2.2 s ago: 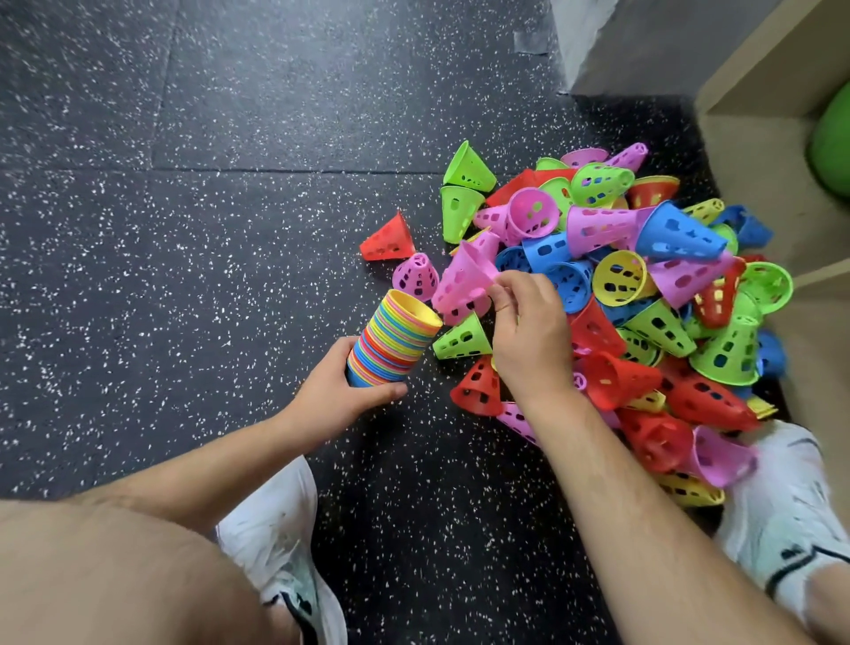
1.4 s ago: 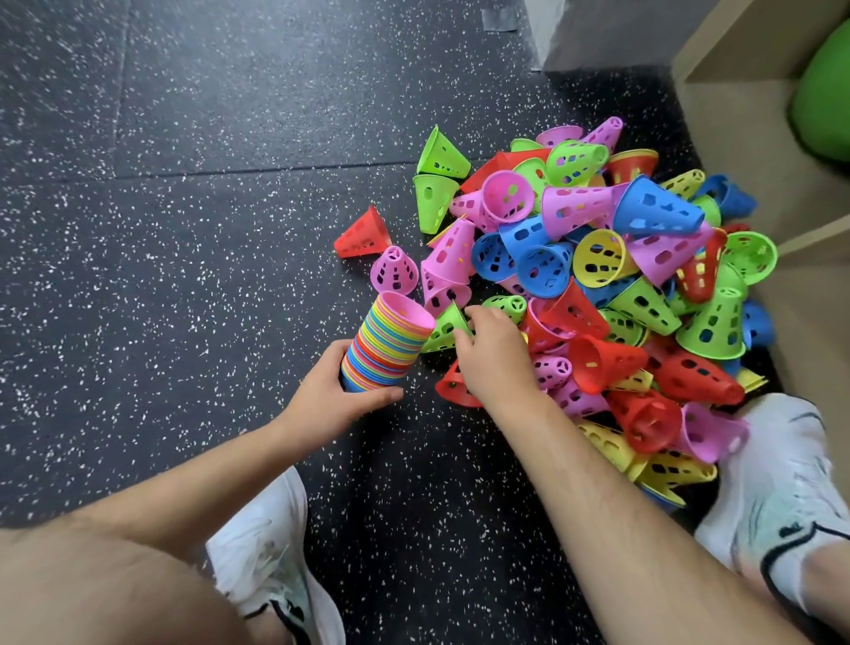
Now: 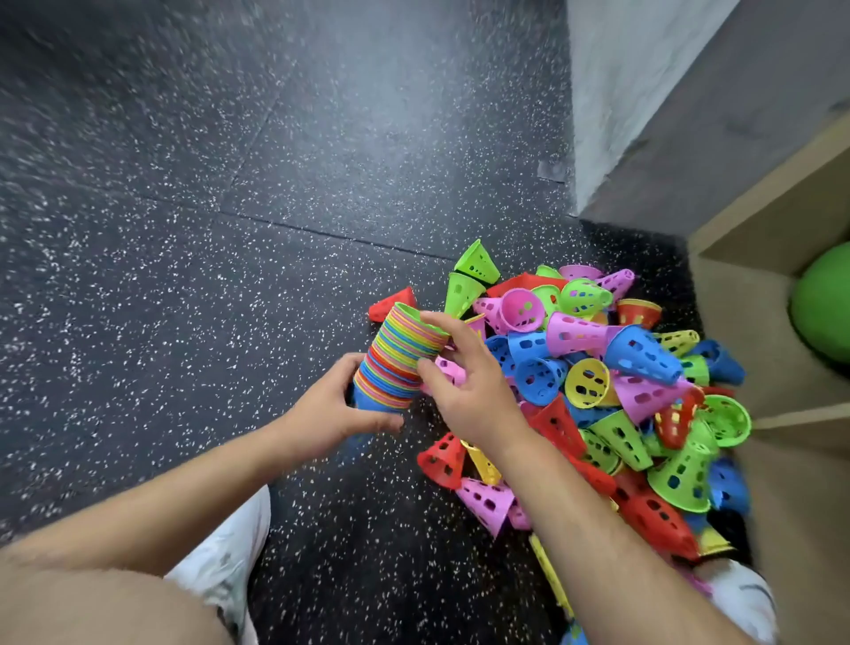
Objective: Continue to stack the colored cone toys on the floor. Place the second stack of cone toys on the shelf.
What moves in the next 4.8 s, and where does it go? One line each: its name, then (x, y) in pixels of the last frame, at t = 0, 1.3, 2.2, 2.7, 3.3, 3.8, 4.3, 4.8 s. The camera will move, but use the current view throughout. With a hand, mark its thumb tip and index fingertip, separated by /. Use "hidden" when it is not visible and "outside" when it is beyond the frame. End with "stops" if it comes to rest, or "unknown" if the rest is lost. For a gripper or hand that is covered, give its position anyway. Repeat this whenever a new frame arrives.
striped cone stack with pink tip: hidden hidden hidden hidden hidden (411, 492) (407, 474) (431, 466)
red perforated cone: (444, 460) (444, 460) (444, 460) (444, 460) (444, 460) (438, 462) (445, 425) (432, 451)

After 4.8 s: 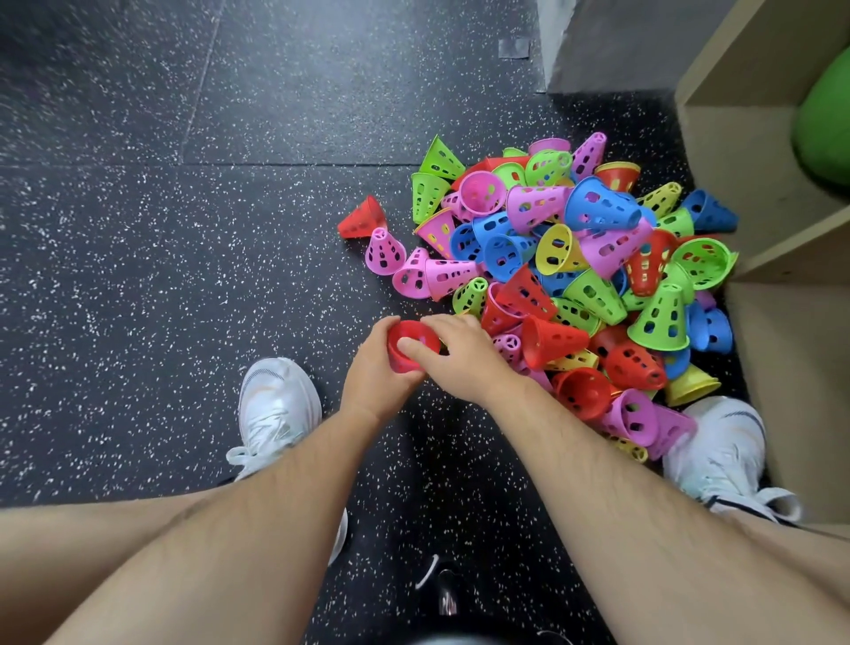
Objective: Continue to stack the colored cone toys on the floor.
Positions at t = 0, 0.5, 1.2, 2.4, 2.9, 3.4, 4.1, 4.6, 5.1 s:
striped cone stack with pink tip: (409, 350) (401, 352) (437, 341) (494, 362) (472, 374) (461, 371) (445, 378) (465, 385) (459, 407)
red perforated cone: (551, 340) (551, 340) (551, 340) (502, 346) (472, 366) (462, 364) (446, 372) hidden hidden
pink perforated cone: (507, 347) (507, 347) (507, 347) (507, 347) (507, 347) (489, 356) (485, 340) (471, 382) (461, 401)
yellow perforated cone: (611, 549) (611, 549) (611, 549) (611, 549) (611, 549) (611, 549) (611, 549) (611, 549) (571, 589)
left hand: (424, 369)/(400, 319) (417, 371)/(389, 330) (449, 358)/(429, 311) (510, 393)/(491, 339) (492, 401)/(461, 343) (478, 397)/(452, 342) (462, 405)/(433, 349) (482, 416)/(461, 373) (471, 440)/(454, 390)
right hand: (405, 340)/(417, 324) (452, 339)/(445, 330) (445, 352)/(446, 337) (526, 370)/(525, 361) (528, 367)/(529, 347) (487, 359)/(506, 358) (502, 344)/(503, 348) (482, 391)/(481, 377) (529, 501)/(528, 498)

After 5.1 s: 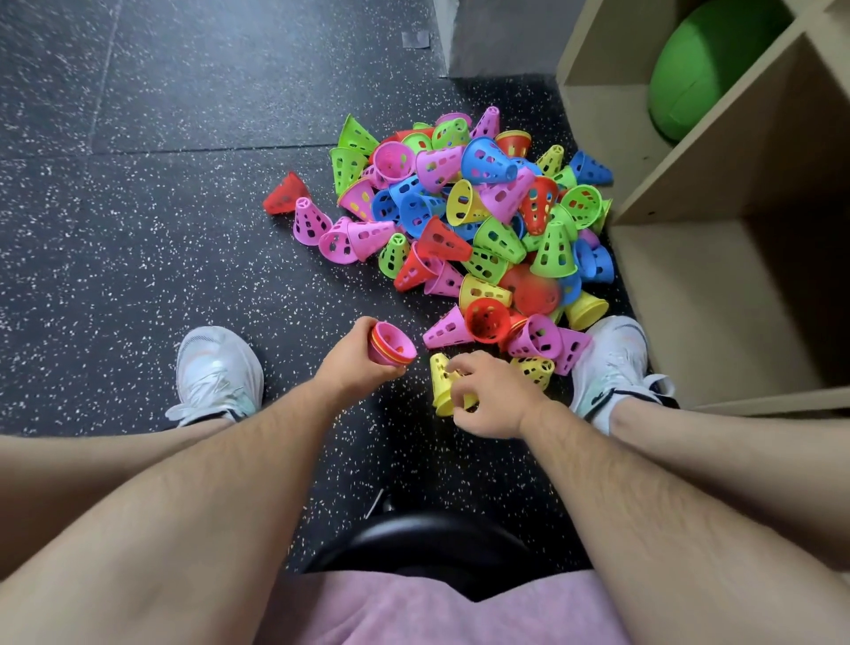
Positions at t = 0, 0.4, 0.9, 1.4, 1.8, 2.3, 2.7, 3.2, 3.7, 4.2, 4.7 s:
striped cone stack with pink tip: (390, 346) (386, 345) (395, 341) (415, 331) (418, 327) (405, 336) (396, 336) (416, 333) (429, 344) (410, 338) (420, 316)
yellow perforated cone: (448, 383) (444, 361) (424, 313) (424, 321) (428, 312) (413, 323) (403, 326) hidden hidden hidden hidden
pink perforated cone: (449, 328) (449, 328) (449, 328) (453, 318) (452, 312) (430, 329) (433, 293) (422, 325) (437, 338) (417, 331) hidden
red perforated cone: (487, 321) (487, 321) (487, 321) (487, 321) (487, 321) (486, 327) (484, 332) (482, 339) (481, 351) (451, 301) (426, 307)
left hand: (404, 373)/(385, 332) (400, 373)/(380, 332) (415, 363)/(392, 328) (425, 357)/(407, 316) (428, 355)/(409, 315) (416, 361)/(396, 325) (410, 361)/(390, 326) (425, 360)/(408, 321) (438, 373)/(422, 331) (422, 365)/(403, 328) (434, 342)/(414, 304)
right hand: (456, 411)/(457, 411) (468, 374)/(452, 338) (452, 313)/(449, 310) (451, 320)/(456, 305) (458, 313)/(463, 302) (438, 332)/(440, 336) (453, 297)/(452, 299) (466, 331)/(461, 322) (489, 362)/(483, 342) (474, 302)/(463, 298) (425, 309)/(438, 313)

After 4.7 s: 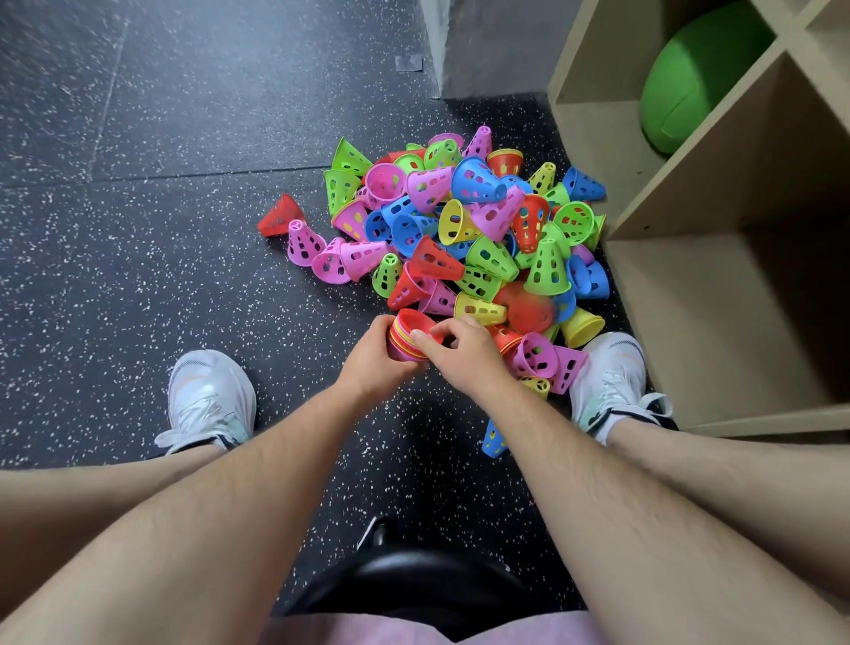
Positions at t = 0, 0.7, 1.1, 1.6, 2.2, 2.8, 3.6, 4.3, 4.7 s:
striped cone stack with pink tip: (410, 338) (409, 339) (413, 345) (426, 338) (464, 374) (444, 371) (464, 369) (469, 370) (462, 370)
yellow perforated cone: (478, 310) (456, 317) (443, 303) (429, 329) (474, 374) (455, 369) hidden hidden hidden
blue cone with yellow cone inside: (495, 438) (495, 438) (495, 438) (495, 438) (514, 436) (507, 380) (478, 368) (483, 367) (474, 368)
pink perforated cone: (534, 356) (534, 356) (534, 356) (534, 356) (534, 356) (534, 356) (534, 356) (527, 348) (521, 332)
left hand: (425, 364)/(405, 326) (422, 367)/(400, 328) (425, 374)/(405, 335) (437, 368)/(418, 327) (473, 407)/(461, 362) (456, 401)/(441, 359) (481, 400)/(460, 358) (481, 404)/(463, 360) (475, 405)/(455, 360)
right hand: (414, 331)/(428, 335) (477, 337)/(454, 298) (457, 303)/(465, 305) (451, 333)/(440, 334) (510, 399)/(505, 388) (513, 369)/(510, 372) (491, 359)/(491, 356) (541, 351)/(543, 322) (553, 327)/(547, 330)

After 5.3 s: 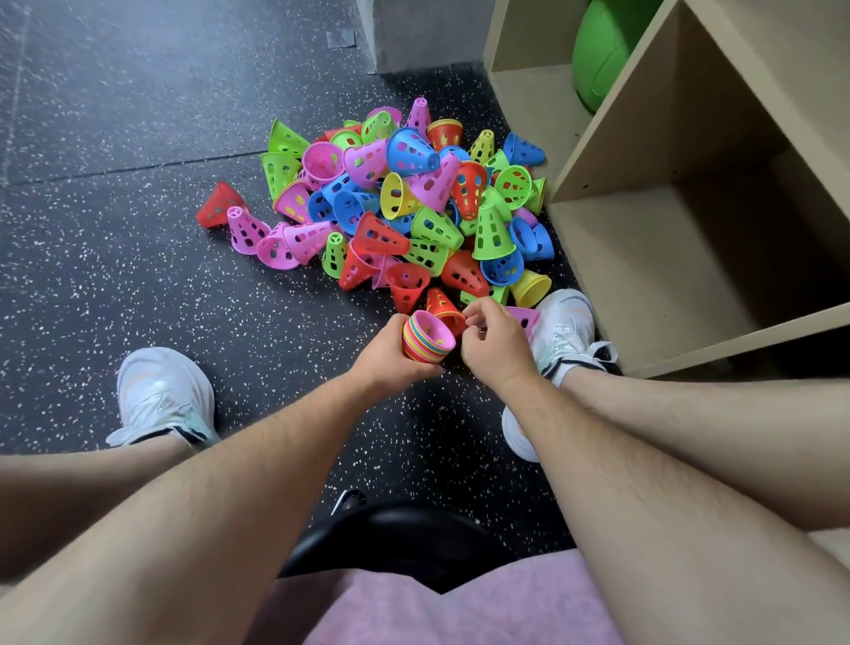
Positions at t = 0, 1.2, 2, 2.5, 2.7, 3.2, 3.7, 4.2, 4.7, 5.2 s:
striped cone stack with pink tip: (426, 339) (415, 346) (327, 318) (315, 326) (317, 330) (333, 336) (372, 325) (403, 328) (384, 328) (349, 258)
yellow perforated cone: hidden (464, 318) (328, 309) (315, 318) (317, 322) (335, 328) hidden hidden hidden hidden
red perforated cone: (406, 285) (406, 285) (367, 304) (369, 317) (383, 330) (380, 289) (374, 316) (407, 321) (387, 320) hidden
nested red and yellow cones: (445, 310) (445, 310) (445, 310) (445, 310) (445, 310) (445, 310) (445, 310) (452, 303) (406, 283) (354, 243)
left hand: (441, 370)/(420, 328) (430, 379)/(407, 339) (356, 344)/(322, 322) (338, 352)/(306, 329) (341, 355)/(309, 334) (352, 363)/(323, 340) (396, 354)/(367, 323) (421, 359)/(393, 324) (404, 356)/(375, 327) (374, 293)/(348, 266)
right hand: (474, 330)/(465, 320) (485, 307)/(481, 310) (383, 324)/(365, 308) (391, 326)/(368, 294) (399, 332)/(379, 310) (389, 282)/(389, 280) (392, 325)/(390, 319) (457, 297)/(473, 308) (430, 286)/(429, 284) (379, 244)/(372, 225)

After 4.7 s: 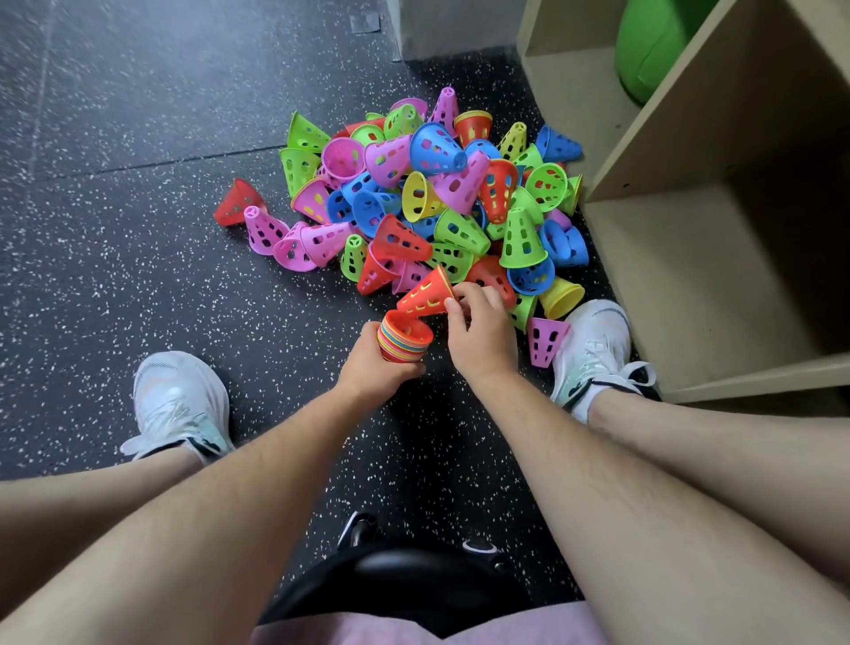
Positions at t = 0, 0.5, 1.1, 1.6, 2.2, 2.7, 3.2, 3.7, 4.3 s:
striped cone stack with pink tip: (404, 339) (369, 266) (295, 229) (262, 230) (249, 227) (208, 252) (199, 245) (190, 254) (185, 227)
nested red and yellow cones: (428, 294) (373, 251) (302, 209) (265, 211) hidden hidden hidden hidden hidden
red perforated cone: (400, 241) (400, 241) (365, 215) (330, 189) (251, 208) (218, 244) (210, 237) (202, 245) (195, 219)
pink perforated cone: (264, 230) (264, 230) (264, 230) (264, 230) (264, 230) (264, 230) (261, 231) (263, 266) (229, 179)
left hand: (424, 370)/(394, 337) (394, 304)/(367, 274) (302, 273)/(299, 230) (276, 269)/(264, 230) (273, 263)/(256, 236) (233, 280)/(213, 267) (224, 273)/(198, 253) (217, 282)/(193, 264) (209, 255)/(186, 238)
right hand: (454, 299)/(452, 296) (400, 255)/(393, 234) (397, 243)/(371, 235) (334, 149)/(335, 152) (259, 201)/(260, 199) (261, 223)/(252, 206) (241, 232)/(248, 232) (242, 245)/(249, 249) (215, 161)/(216, 167)

